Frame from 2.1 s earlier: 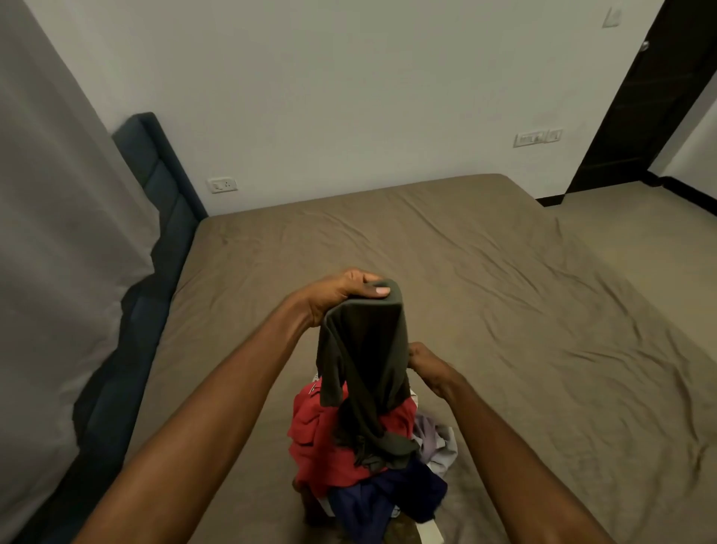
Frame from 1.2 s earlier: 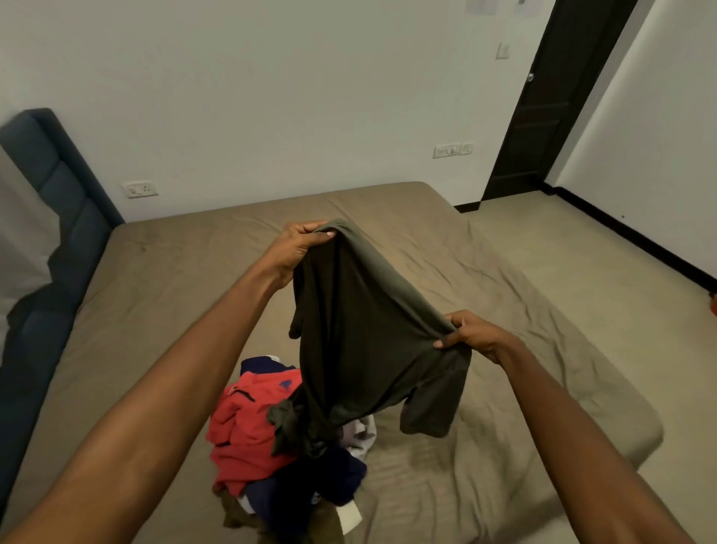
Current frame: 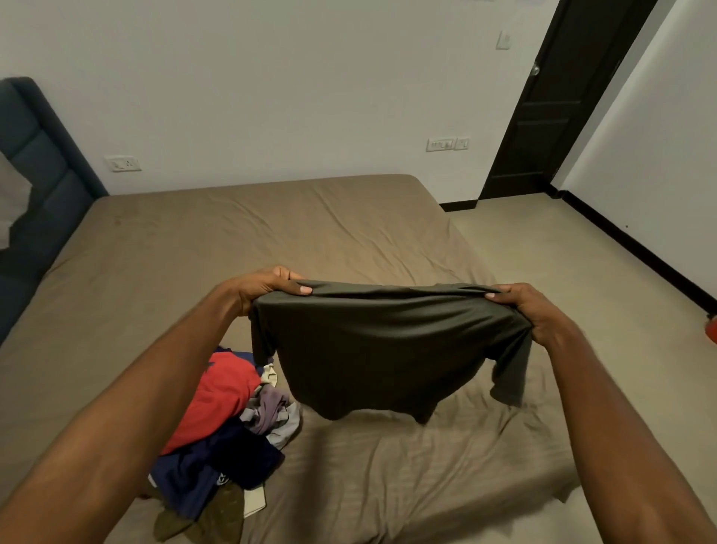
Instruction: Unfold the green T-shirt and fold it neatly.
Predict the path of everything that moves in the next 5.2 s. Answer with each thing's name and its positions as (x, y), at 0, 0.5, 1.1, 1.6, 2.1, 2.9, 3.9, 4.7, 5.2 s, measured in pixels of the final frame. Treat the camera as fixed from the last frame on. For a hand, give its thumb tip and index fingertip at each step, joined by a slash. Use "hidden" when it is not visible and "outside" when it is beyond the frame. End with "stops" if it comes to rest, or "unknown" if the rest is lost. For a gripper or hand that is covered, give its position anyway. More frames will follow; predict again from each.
dark green T-shirt: (387, 342) (379, 342) (353, 357) (356, 359) (358, 359) (363, 383) (365, 372) (368, 363) (359, 364)
left hand: (308, 295)/(310, 302) (308, 290)/(317, 290) (299, 317)/(297, 315) (316, 386)/(310, 391) unknown
right hand: (487, 302)/(478, 301) (451, 284)/(440, 283) (395, 298)/(394, 301) (418, 382)/(419, 388) (417, 406)/(419, 413) (450, 451)/(454, 449) (427, 347)/(431, 351) (426, 302)/(424, 301) (411, 310)/(415, 305)

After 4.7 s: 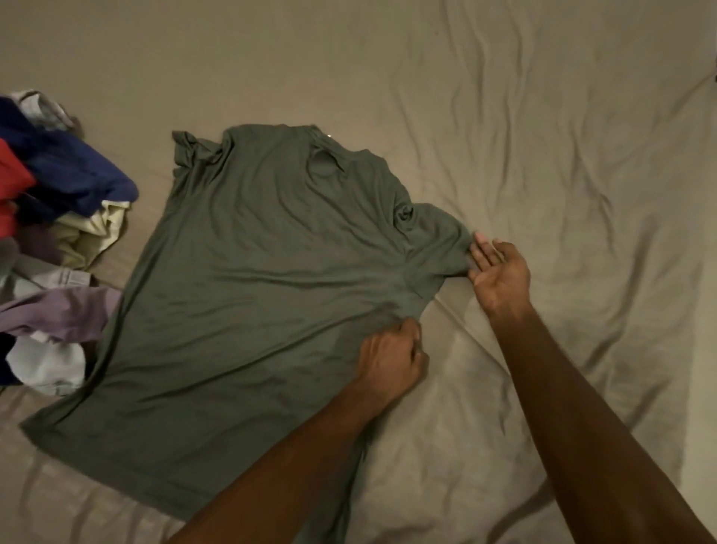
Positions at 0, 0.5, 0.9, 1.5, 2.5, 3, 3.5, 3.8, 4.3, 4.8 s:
dark green T-shirt: (260, 308) (255, 295) (285, 288) (292, 279) (275, 284) (263, 281) (284, 292) (274, 288) (273, 280) (266, 302)
left hand: (418, 347)/(413, 336) (402, 231)/(400, 227) (386, 185)/(393, 172) (393, 174)/(396, 147) (463, 288)/(461, 292) (389, 252)/(396, 244) (201, 156)/(167, 156) (147, 127)/(144, 136) (152, 170)/(116, 147) (122, 279)/(118, 263)
right hand: (487, 245)/(486, 241) (444, 243)/(458, 238) (462, 237)/(465, 223) (499, 228)/(510, 225) (498, 242)/(507, 236) (474, 250)/(476, 233) (282, 178)/(277, 167) (206, 153)/(209, 133) (187, 178)/(178, 156) (166, 221)/(159, 183)

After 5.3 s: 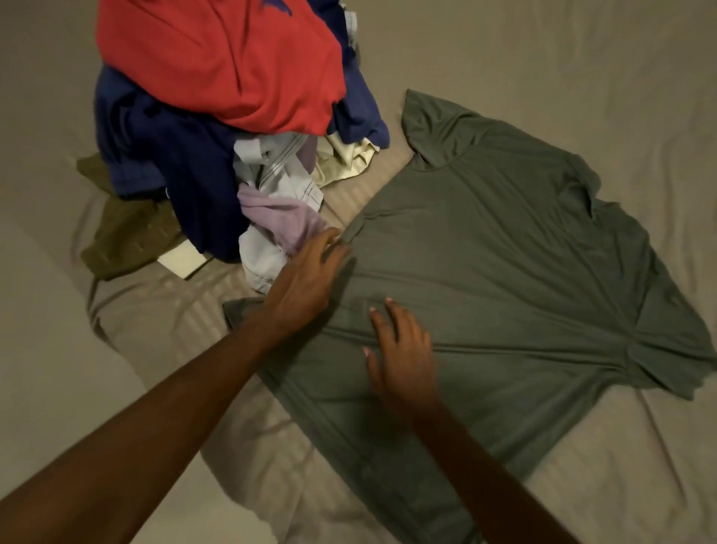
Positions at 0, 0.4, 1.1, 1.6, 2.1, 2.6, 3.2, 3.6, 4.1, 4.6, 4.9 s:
dark green T-shirt: (470, 303) (475, 308) (482, 327) (470, 328) (478, 344) (487, 350) (483, 341) (492, 349) (508, 361) (434, 311) (428, 312)
left hand: (332, 277)/(339, 247) (363, 377)/(325, 331) (379, 470)/(327, 429) outside outside outside outside outside outside (319, 427)/(324, 418) (345, 435)/(341, 422)
right hand: (368, 356)/(378, 318) (386, 470)/(401, 422) outside/(402, 542) outside/(461, 541) (662, 406)/(658, 396) (699, 357)/(695, 353) (668, 348)/(656, 339) (713, 353)/(715, 351) unknown

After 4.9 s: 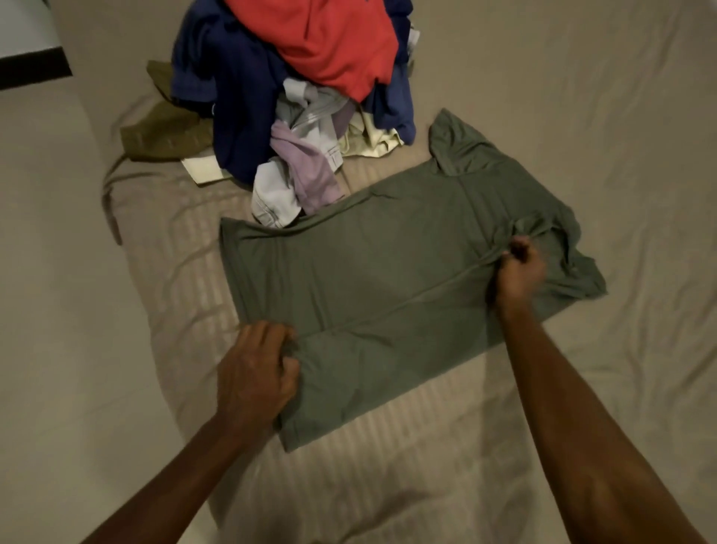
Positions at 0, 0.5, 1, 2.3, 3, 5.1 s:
dark green T-shirt: (398, 286) (396, 295) (398, 297) (430, 312) (440, 322) hidden
left hand: (286, 356)/(286, 345) (297, 244)/(265, 232) (300, 240)/(282, 234) (279, 317)/(268, 311) (324, 355)/(308, 341) (381, 351)/(380, 351)
right hand: (505, 258)/(510, 247) (421, 168)/(453, 153) (450, 132)/(451, 126) (480, 253)/(475, 234) (446, 299)/(455, 267) unknown

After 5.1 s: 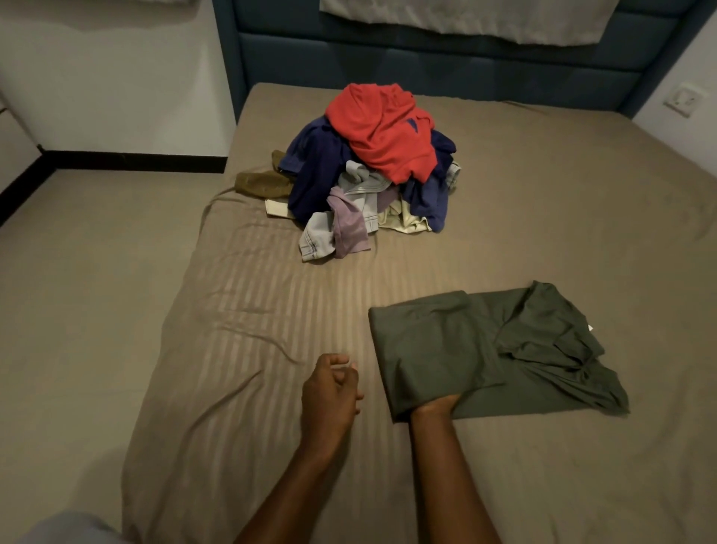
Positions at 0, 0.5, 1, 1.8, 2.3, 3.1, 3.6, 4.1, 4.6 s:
dark green T-shirt: hidden (493, 352) (476, 358) (382, 388) (379, 385) (384, 383) (454, 369) (468, 368) (456, 373)
left hand: (353, 361)/(352, 362) (383, 315)/(379, 343) (353, 329)/(349, 350) (253, 367)/(245, 382) (293, 391)/(249, 379) (264, 366)/(261, 371) (472, 283)/(474, 287) (441, 397)/(412, 343) (440, 411)/(397, 348)

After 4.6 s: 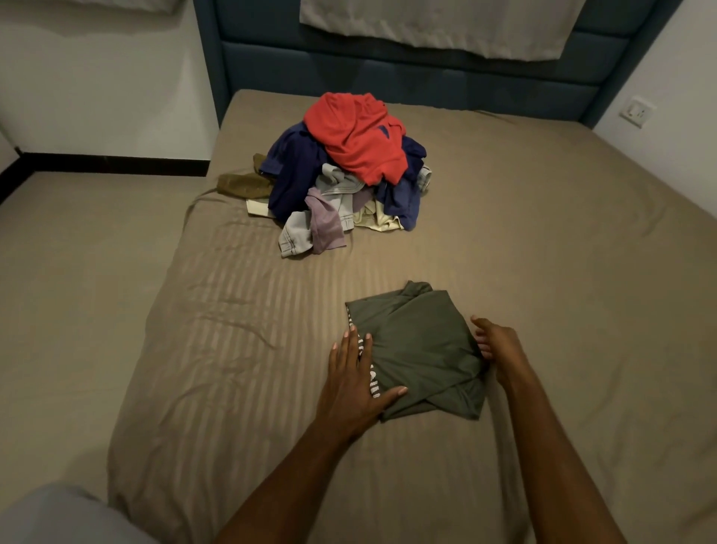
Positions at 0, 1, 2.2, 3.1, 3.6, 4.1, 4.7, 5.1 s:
dark green T-shirt: (420, 353) (422, 326) (311, 348) (311, 339) (312, 343) (310, 349) stops
left hand: (404, 384)/(367, 332) (360, 341)/(341, 321) (274, 329)/(264, 319) (326, 359)/(322, 346) (302, 373)/(305, 363) (277, 368)/(256, 386) (275, 362)/(256, 347) (287, 391)/(243, 333)
right hand: (471, 320)/(471, 334) (438, 289)/(434, 267) (336, 380)/(362, 348) (341, 371)/(347, 355) (326, 378)/(340, 362) (324, 385)/(317, 373) (320, 321)/(321, 311) (299, 277)/(301, 275)

